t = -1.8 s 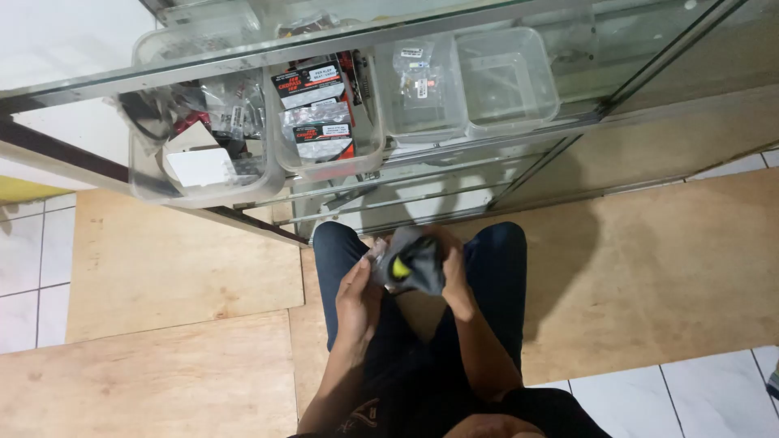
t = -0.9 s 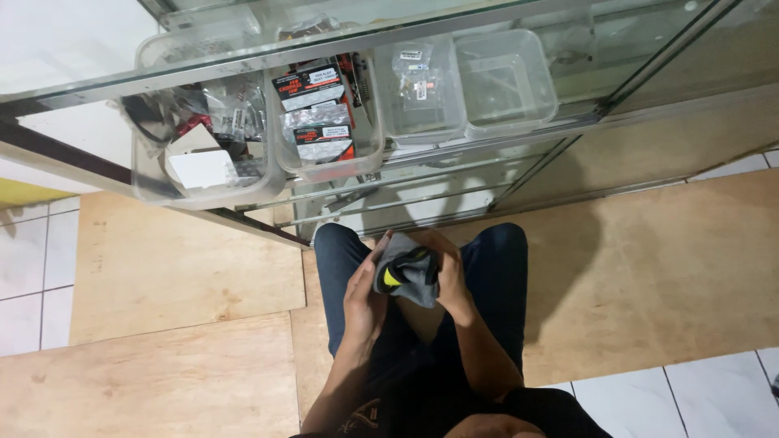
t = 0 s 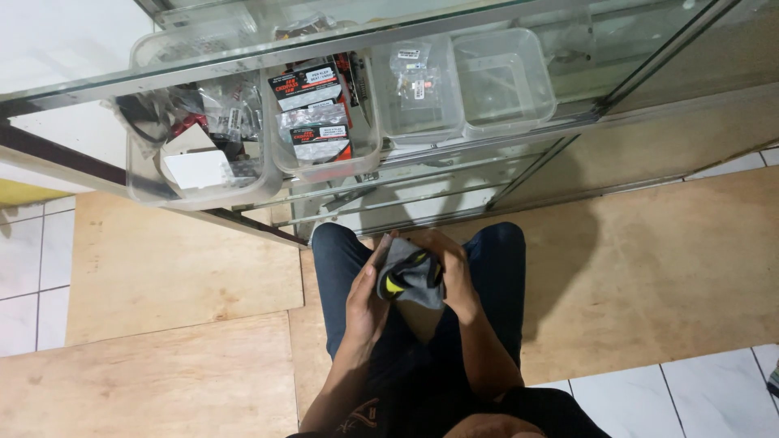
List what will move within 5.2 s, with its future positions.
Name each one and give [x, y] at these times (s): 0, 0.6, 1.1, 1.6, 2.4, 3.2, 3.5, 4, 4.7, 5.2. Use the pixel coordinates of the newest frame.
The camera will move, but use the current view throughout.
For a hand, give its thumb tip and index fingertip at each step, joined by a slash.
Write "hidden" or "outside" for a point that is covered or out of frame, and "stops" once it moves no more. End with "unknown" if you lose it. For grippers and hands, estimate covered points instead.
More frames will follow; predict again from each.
grey and yellow cloth: [410, 273] [418, 264] [448, 267] [432, 297] [437, 305] [446, 303] [443, 301] [472, 277] [435, 290] [439, 277]
small clear plastic packet: hidden hidden [419, 245] [414, 257] [422, 267] [424, 271] [422, 268] [421, 270] [420, 259] hidden
left hand: [370, 265]/[390, 237] [379, 257]/[398, 231] [404, 256]/[425, 235] [399, 268]/[420, 246] [406, 274]/[430, 258] [408, 278]/[431, 265] [406, 275]/[430, 262] [406, 267]/[431, 256] [407, 264]/[428, 252] [407, 268]/[424, 257]
right hand: [413, 262]/[419, 244] [418, 259]/[423, 233] [440, 279]/[443, 251] [449, 284]/[446, 264] [447, 289]/[459, 263] [443, 300]/[454, 277] [449, 297]/[452, 278] [476, 270]/[474, 259] [434, 285]/[446, 261] [431, 280]/[444, 253]

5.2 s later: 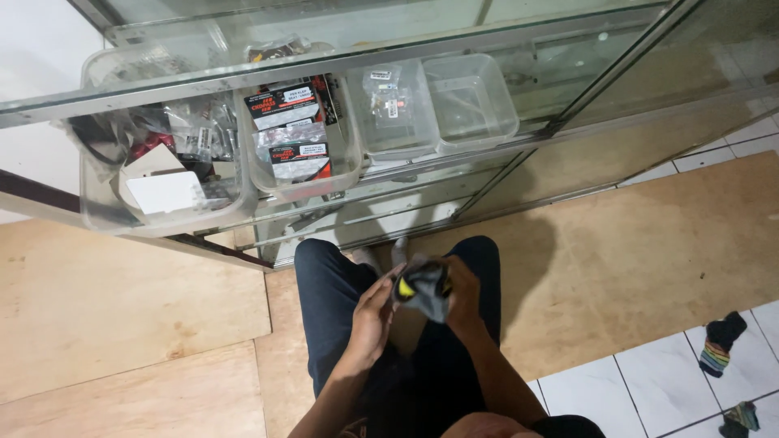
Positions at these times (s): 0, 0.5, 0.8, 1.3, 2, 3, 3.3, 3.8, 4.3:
grey and yellow cloth: [424, 288] [430, 285] [427, 289] [445, 277] [437, 282] [426, 288] [430, 285] [443, 270] [423, 269]
small clear plastic packet: hidden hidden hidden [408, 287] [403, 291] [399, 293] [398, 294] [402, 287] [381, 262]
left hand: [387, 283]/[402, 270] [391, 284]/[404, 269] [395, 282]/[404, 271] [397, 286]/[409, 270] [397, 286]/[409, 270] [391, 283]/[403, 267] [389, 280]/[409, 267] [392, 286]/[403, 268] [383, 267]/[372, 250]
right hand: [415, 292]/[427, 265] [421, 285]/[439, 256] [425, 290]/[432, 265] [442, 276]/[455, 251] [431, 283]/[446, 258] [424, 293]/[437, 273] [425, 297]/[436, 275] [437, 273]/[450, 254] [435, 269]/[433, 256]

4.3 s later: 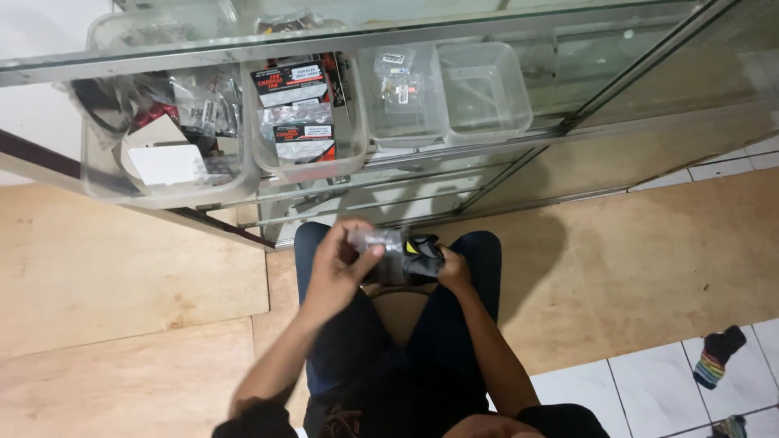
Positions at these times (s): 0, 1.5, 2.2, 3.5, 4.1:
grey and yellow cloth: [422, 257] [415, 254] [415, 254] [436, 290] [439, 280]
small clear packet with barcode label: hidden hidden [192, 133] [388, 259] [400, 249]
left hand: [380, 248]/[371, 230] [186, 96]/[159, 88] [185, 123]/[184, 114] [387, 254]/[389, 249] [386, 246]/[399, 228]
right hand: [435, 258]/[433, 244] [434, 261]/[432, 241] [430, 259]/[427, 244] [441, 258]/[448, 243] [456, 295]/[462, 280]

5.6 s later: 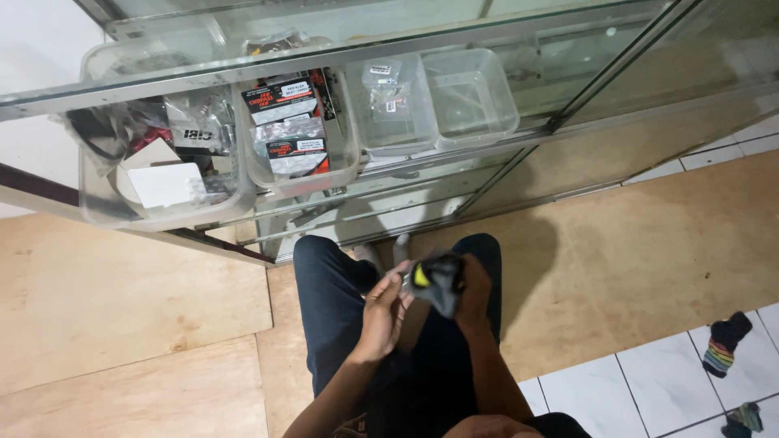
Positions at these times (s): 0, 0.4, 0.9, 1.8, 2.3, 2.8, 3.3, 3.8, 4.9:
grey and yellow cloth: [436, 282] [421, 302] [418, 309] [438, 288] [444, 284] [449, 288] [443, 288] [441, 291] [440, 294]
left hand: [398, 277]/[410, 264] [392, 280]/[405, 272] [393, 276]/[409, 263] [382, 276]/[397, 269] [391, 279]/[404, 271] stops
right hand: [438, 277]/[448, 264] [440, 284]/[443, 273] [430, 291]/[423, 288] [444, 276]/[442, 268] [446, 280]/[452, 262] [461, 279]/[464, 272] [469, 267]/[456, 264] [446, 288]/[453, 273] [457, 279]/[453, 270]

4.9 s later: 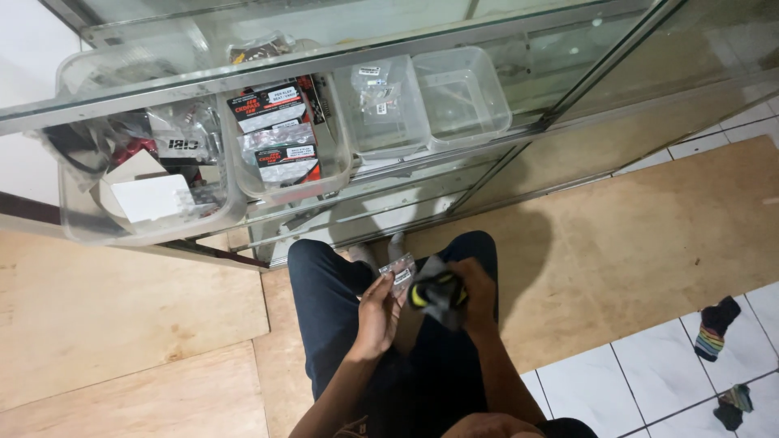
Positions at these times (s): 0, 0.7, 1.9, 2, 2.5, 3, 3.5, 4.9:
grey and yellow cloth: [437, 292] [430, 287] [456, 271] [452, 279] [458, 275] [456, 273] [438, 284] [423, 313]
left hand: [388, 276]/[403, 264] [395, 281]/[405, 276] [397, 280]/[412, 273] [395, 282]/[411, 275] [396, 282]/[412, 283] [393, 282]/[410, 278] [395, 280]/[410, 270] [397, 281]/[414, 275]
right hand: [453, 277]/[449, 267] [436, 280]/[443, 271] [458, 266]/[465, 250] [462, 269]/[461, 261] [466, 264]/[465, 252] [476, 261]/[463, 255] [454, 279]/[455, 268] [436, 294]/[431, 286]

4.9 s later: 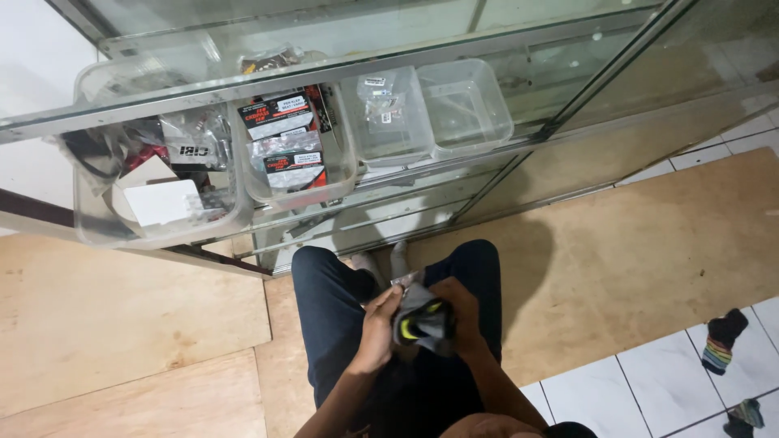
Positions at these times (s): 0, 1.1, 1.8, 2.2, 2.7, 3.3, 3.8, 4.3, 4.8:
grey and yellow cloth: [424, 320] [412, 316] [440, 290] [424, 309] [425, 301] [436, 282] [447, 276] [444, 283] [434, 288]
small clear packet with barcode label: [404, 283] [396, 280] [398, 291] [398, 289] [396, 287] [396, 289] [392, 284] [391, 281] [386, 283]
left hand: [397, 287]/[415, 282] [384, 289]/[402, 288] [384, 289]/[400, 283] [393, 292]/[406, 289] [393, 293]/[402, 287] [386, 289]/[398, 288] [381, 282]/[396, 273] [378, 281]/[396, 274] [372, 282]/[390, 274]
right hand: [437, 301]/[431, 293] [421, 300]/[420, 286] [452, 279]/[451, 276] [426, 299]/[434, 283] [431, 291]/[433, 282] [434, 290]/[434, 284] [459, 263]/[460, 260] [414, 301]/[414, 284] [428, 298]/[424, 286]

